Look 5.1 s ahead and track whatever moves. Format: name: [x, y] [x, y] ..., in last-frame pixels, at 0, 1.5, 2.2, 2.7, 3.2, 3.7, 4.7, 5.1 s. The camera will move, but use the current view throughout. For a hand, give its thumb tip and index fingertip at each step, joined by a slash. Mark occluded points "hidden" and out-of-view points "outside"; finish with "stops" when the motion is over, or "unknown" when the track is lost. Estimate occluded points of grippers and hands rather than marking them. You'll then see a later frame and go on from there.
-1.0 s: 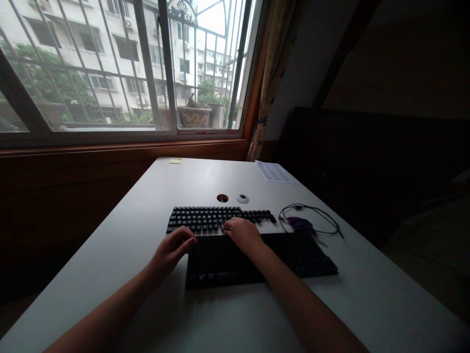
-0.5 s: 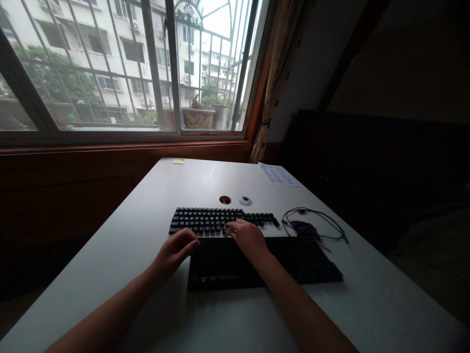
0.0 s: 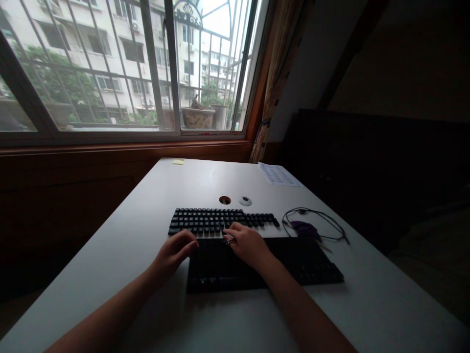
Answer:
wire keycap puller: [229, 239] [227, 240] [230, 238] [229, 240] [227, 241] [231, 237] [279, 221] [287, 253]
right hand: [227, 237]/[223, 233] [225, 236]/[222, 231] [230, 233]/[224, 230] [227, 234]/[223, 229] [227, 234]/[223, 231] [228, 231]/[224, 224] [276, 212]/[273, 223] [288, 242]/[284, 250]

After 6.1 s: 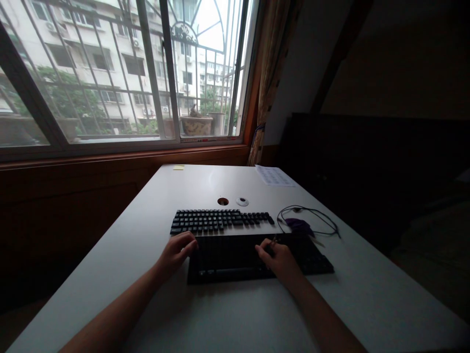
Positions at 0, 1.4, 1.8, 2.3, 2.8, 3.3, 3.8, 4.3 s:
wire keycap puller: [268, 249] [263, 248] [255, 242] [220, 238] [221, 244] [216, 253] [214, 260] [214, 264]
black keycap: hidden [258, 259] [247, 249] [208, 243] [205, 247] [202, 243] [203, 245] [202, 247]
left hand: [197, 242]/[195, 252] [196, 243]/[195, 252] [198, 244]/[198, 246] [202, 245]/[207, 242] [202, 245]/[206, 241] [201, 244]/[201, 240] [203, 249]/[201, 245] [201, 253]/[194, 251]
right hand: [257, 246]/[262, 255] [260, 241]/[263, 251] [253, 235]/[255, 245] [216, 235]/[216, 242] [212, 247]/[210, 249] [211, 258]/[205, 254] [211, 265]/[205, 260] [212, 272]/[206, 265]

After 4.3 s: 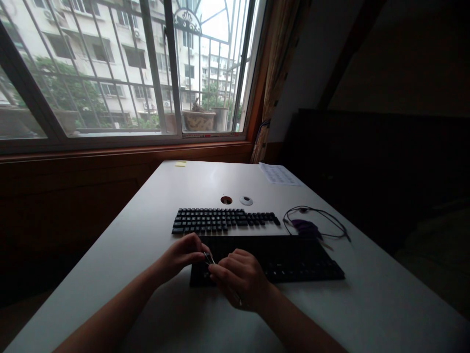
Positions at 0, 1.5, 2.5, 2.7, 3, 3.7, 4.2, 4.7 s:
wire keycap puller: [219, 269] [217, 253] [234, 254] [226, 274] [226, 276] [236, 229] [239, 231] [241, 238]
black keycap: [206, 250] [204, 239] [205, 239] [210, 248] [209, 253] [233, 227] stops
left hand: [205, 256]/[197, 253] [206, 246]/[198, 247] [201, 241]/[197, 241] [207, 251]/[201, 250] [209, 254]/[204, 254] [197, 239]/[198, 239] stops
right hand: [217, 277]/[210, 270] [216, 263]/[209, 255] [230, 249]/[225, 250] [222, 257]/[214, 250] [214, 262]/[211, 253] [238, 229]/[233, 230] [239, 228]/[235, 227] [240, 234]/[233, 232]

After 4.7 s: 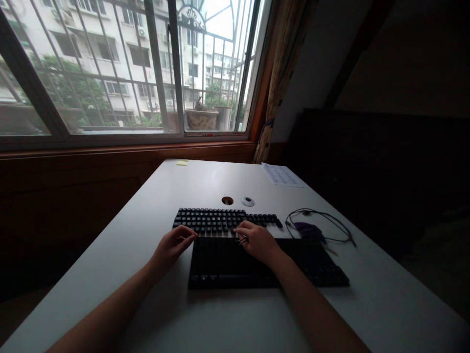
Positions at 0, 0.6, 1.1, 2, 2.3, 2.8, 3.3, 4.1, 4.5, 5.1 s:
wire keycap puller: [242, 239] [240, 240] [240, 239] [257, 217] [288, 224] [281, 253] [281, 257] [282, 256] [280, 257] [240, 240]
black keycap: hidden hidden hidden hidden hidden hidden hidden [277, 272] [269, 266] [225, 246]
left hand: [194, 238]/[195, 238] [194, 239]/[195, 238] [195, 239]/[195, 239] [195, 239]/[194, 240] [195, 241]/[195, 242] [195, 241]/[194, 242] [191, 237]/[191, 243] [195, 245]/[199, 244] [199, 247]/[203, 247] [201, 248]/[205, 246]
right hand: [240, 236]/[233, 233] [239, 235]/[231, 230] [240, 236]/[231, 229] [259, 214]/[252, 216] [285, 218]/[280, 230] [274, 247]/[278, 259] [271, 252]/[273, 257] [282, 245]/[278, 254] [287, 244]/[280, 252] [240, 238]/[237, 241]

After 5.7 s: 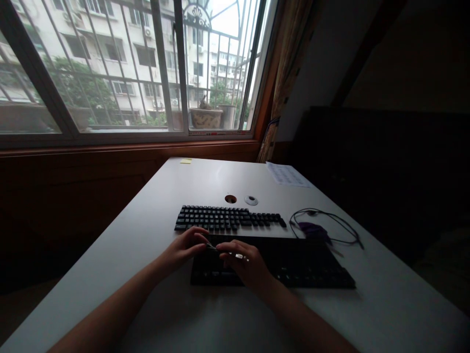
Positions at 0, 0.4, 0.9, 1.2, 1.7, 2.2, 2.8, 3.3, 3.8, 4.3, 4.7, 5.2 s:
wire keycap puller: [225, 253] [222, 255] [217, 256] [215, 256] [212, 257] [213, 258] [213, 256] [213, 256] [231, 269] [229, 272] [227, 274] [246, 233]
black keycap: [209, 246] [206, 246] [203, 243] [202, 242] [201, 242] [203, 244] [203, 241] [202, 239] [201, 238] [209, 250] [212, 255] [241, 230]
left hand: [204, 246]/[208, 234] [203, 246]/[205, 233] [200, 247]/[201, 226] [198, 247]/[199, 224] [198, 246]/[199, 222] [200, 245]/[203, 223] [200, 243]/[200, 224] [199, 240]/[195, 224] [195, 236]/[194, 227] [205, 251]/[205, 240] [209, 256]/[206, 251] [200, 241]/[203, 241]
right hand: [223, 257]/[218, 250] [223, 262]/[216, 253] [221, 268]/[212, 257] [220, 269]/[212, 259] [219, 273]/[209, 263] [220, 271]/[210, 264] [219, 271]/[210, 262] [220, 272]/[210, 261] [229, 270]/[222, 269] [220, 262]/[217, 252] [217, 265]/[214, 258] [248, 233]/[243, 232]

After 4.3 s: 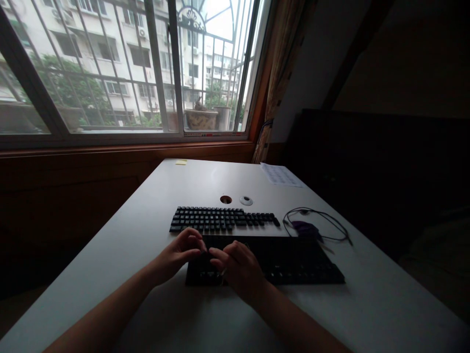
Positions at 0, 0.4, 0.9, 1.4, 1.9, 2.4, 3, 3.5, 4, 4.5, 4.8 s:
wire keycap puller: [224, 272] [222, 273] [241, 232] [240, 229] [242, 235] [242, 234] [246, 232] [267, 221] [299, 248] [294, 262] [292, 258]
black keycap: [204, 250] [207, 256] [236, 229] [237, 227] [236, 229] [235, 228] [235, 227] [235, 227] hidden hidden hidden
left hand: [200, 251]/[200, 240] [205, 256]/[202, 252] [195, 241]/[198, 241] [194, 240]/[197, 241] [194, 240]/[196, 242] [193, 240]/[196, 242] [172, 245]/[169, 241] [193, 256]/[203, 255] [196, 258]/[201, 260] stops
right hand: [216, 262]/[212, 252] [212, 265]/[209, 258] [243, 233]/[239, 232] [242, 231]/[240, 230] [244, 232]/[237, 230] [244, 232]/[236, 229] [242, 229]/[238, 227] [262, 213]/[257, 220] [296, 232]/[296, 245] [295, 249]/[303, 262] [291, 243]/[292, 256]

